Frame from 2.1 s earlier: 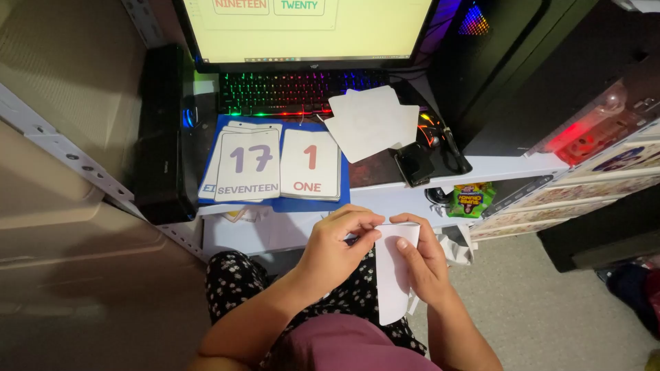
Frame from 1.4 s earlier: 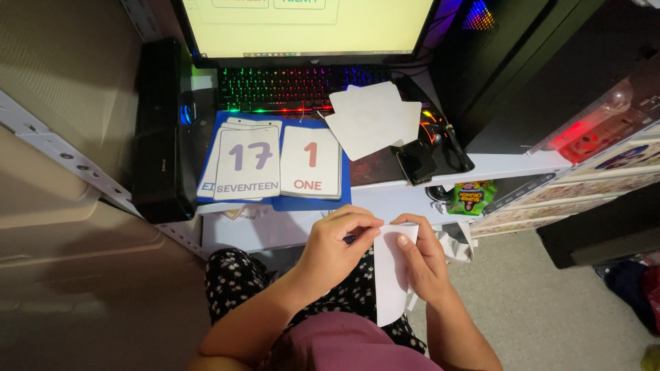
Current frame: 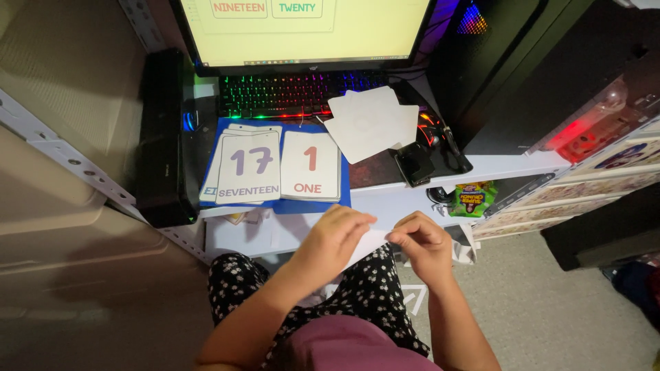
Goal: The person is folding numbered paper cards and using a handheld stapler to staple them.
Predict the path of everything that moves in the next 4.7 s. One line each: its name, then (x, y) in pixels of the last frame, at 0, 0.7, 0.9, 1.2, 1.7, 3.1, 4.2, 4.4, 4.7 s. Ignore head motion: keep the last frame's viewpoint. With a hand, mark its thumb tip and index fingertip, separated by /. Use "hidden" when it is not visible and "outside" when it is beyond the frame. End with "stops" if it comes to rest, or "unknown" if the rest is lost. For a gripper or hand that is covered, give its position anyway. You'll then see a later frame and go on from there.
white card with teal number 16: (365, 243) (346, 226) (339, 223) (347, 234) (356, 238) (388, 203) (448, 201) stops
black handheld stapler / punch: (415, 165) (412, 163) (411, 168) (436, 174) (407, 203) (442, 194) (525, 190) stops
left hand: (367, 225)/(375, 221) (336, 198)/(345, 193) (337, 196)/(343, 191) (352, 209)/(362, 197) (368, 212)/(379, 197) (416, 224)/(416, 212) (487, 236)/(504, 211) (479, 236)/(499, 212) (481, 230)/(509, 207)
right hand: (385, 235)/(391, 237) (414, 154)/(430, 152) (412, 157)/(421, 162) (446, 180)/(453, 173) (407, 215)/(424, 201) (459, 194)/(458, 158) (543, 196)/(556, 152) stops

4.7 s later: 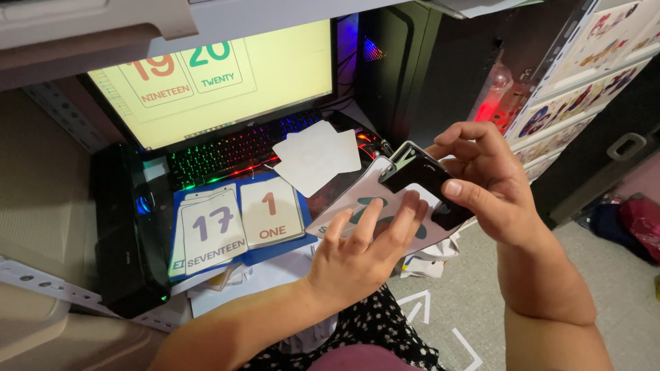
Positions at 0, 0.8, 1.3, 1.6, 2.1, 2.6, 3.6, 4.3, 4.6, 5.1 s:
white card with teal number 16: (377, 209) (382, 210) (385, 210) (387, 201) (390, 202) (389, 202) (391, 195) (451, 164) (427, 172) (327, 236)
black handheld stapler / punch: (426, 184) (427, 184) (425, 187) (426, 177) (431, 173) (427, 173) (428, 168) (524, 139) (490, 145) (372, 199)
left hand: (411, 229)/(425, 203) (417, 220)/(422, 199) (419, 219)/(422, 199) (420, 215)/(429, 190) (426, 210)/(430, 189) (424, 208)/(429, 186) (416, 200)/(433, 180) (468, 179)/(525, 160) (459, 186)/(495, 162) (359, 235)/(371, 223)
right hand: (448, 185)/(446, 145) (448, 184)/(447, 144) (445, 191)/(442, 147) (445, 173)/(441, 134) (451, 173)/(451, 131) (444, 171)/(443, 128) (447, 161)/(441, 125) (567, 149)/(591, 84) (520, 151)/(534, 97) (376, 193)/(378, 171)

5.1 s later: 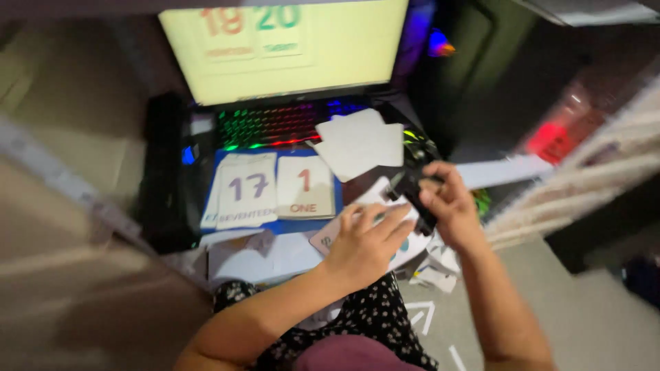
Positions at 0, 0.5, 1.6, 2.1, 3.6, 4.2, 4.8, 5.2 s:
white card with teal number 16: (373, 223) (310, 241) (243, 198) stops
white card with pink number 15: (353, 148) (353, 148) (355, 152) (337, 182) (342, 283) (362, 266) (371, 272) (366, 282)
black handheld stapler / punch: (416, 198) (378, 202) (413, 175) stops
left hand: (397, 230)/(412, 221) (308, 247)/(292, 215) (332, 162)/(311, 140) (328, 212)/(327, 216) (362, 274)/(368, 272) (341, 266)/(333, 244) (354, 265)/(349, 242) (374, 274)/(348, 240)
right hand: (421, 192)/(428, 171) (380, 200)/(392, 181) (403, 184)/(430, 170) (400, 218)/(421, 199) (376, 256)/(356, 250) (384, 251)/(388, 255) (402, 278)/(363, 265) (394, 289)/(360, 270)

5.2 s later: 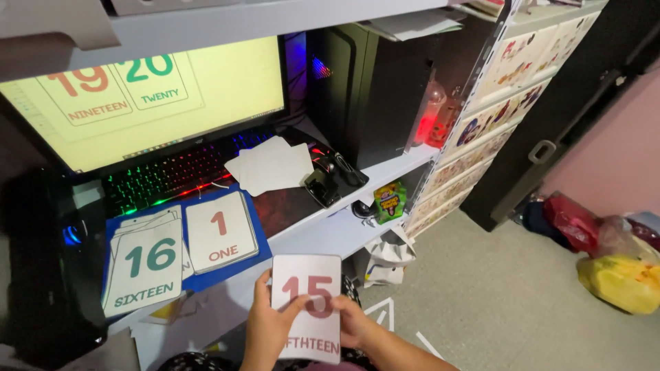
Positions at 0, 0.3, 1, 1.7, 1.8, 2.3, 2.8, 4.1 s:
left hand: (307, 297)/(275, 271) (293, 298)/(278, 274) (313, 299)/(278, 267) (301, 292)/(274, 262) (295, 292)/(272, 263) (286, 287)/(282, 274) (282, 286)/(281, 274) (282, 288)/(283, 282)
right hand: (330, 304)/(296, 296) (310, 304)/(289, 302) (325, 270)/(303, 292) (320, 275)/(312, 267) (319, 280)/(310, 267) (314, 295)/(310, 276) (311, 294)/(309, 280) (311, 280)/(299, 272)

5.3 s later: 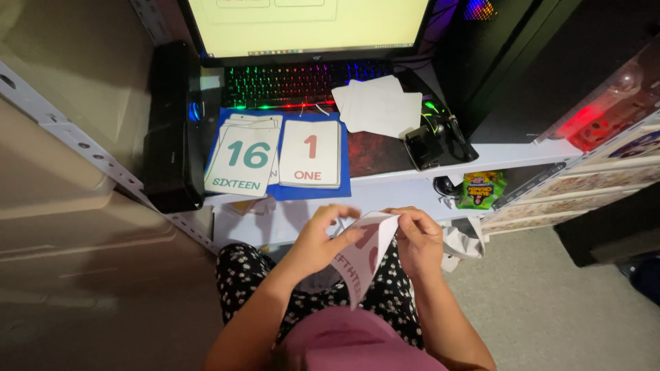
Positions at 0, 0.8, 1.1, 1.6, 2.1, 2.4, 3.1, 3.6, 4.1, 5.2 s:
white card with pink number 15: (364, 254) (332, 223) (347, 241) (344, 248) (342, 254) (344, 249) (384, 207) (456, 190) (459, 186) (468, 182)
black handheld stapler / punch: (424, 148) (420, 158) (430, 188) (404, 208) (400, 221) (397, 221) (444, 189) (542, 169) (552, 168) (556, 165)
left hand: (361, 234)/(355, 214) (320, 216)/(329, 203) (342, 236)/(358, 215) (349, 241)/(369, 215) (356, 236)/(372, 209) (351, 236)/(376, 223) (398, 230)/(417, 216) (495, 225)/(530, 190) (480, 218)/(523, 190) (478, 207)/(525, 185)
right hand: (402, 215)/(393, 215) (426, 153)/(427, 158) (423, 187)/(443, 183) (412, 206)/(413, 200) (412, 206)/(397, 203) (409, 203)/(390, 205) (454, 173)/(444, 167) (575, 151)/(600, 125) (588, 146)/(599, 128) (578, 134)/(595, 127)

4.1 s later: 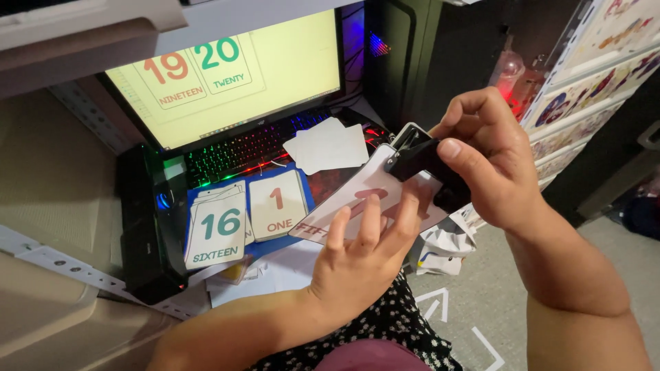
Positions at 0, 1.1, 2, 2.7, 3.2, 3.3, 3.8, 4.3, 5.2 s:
white card with pink number 15: (371, 202) (373, 196) (371, 198) (367, 202) (368, 202) (368, 200) (365, 199) (352, 216) (209, 228)
black handheld stapler / punch: (429, 166) (427, 164) (422, 164) (409, 174) (413, 168) (414, 167) (407, 168) (391, 181) (360, 182)
left hand: (396, 223)/(421, 189) (392, 214)/(423, 185) (398, 212)/(405, 196) (409, 216)/(402, 200) (411, 210)/(417, 184) (417, 208)/(421, 184) (407, 205)/(413, 181) (399, 217)/(401, 200) (195, 219)/(171, 201)
right hand: (444, 142)/(450, 126) (433, 136)/(446, 126) (425, 140)/(440, 128) (411, 154)/(426, 142) (414, 144)/(429, 133) (416, 141)/(430, 132) (407, 145)/(423, 137) (392, 153)/(405, 143) (357, 166)/(363, 164)

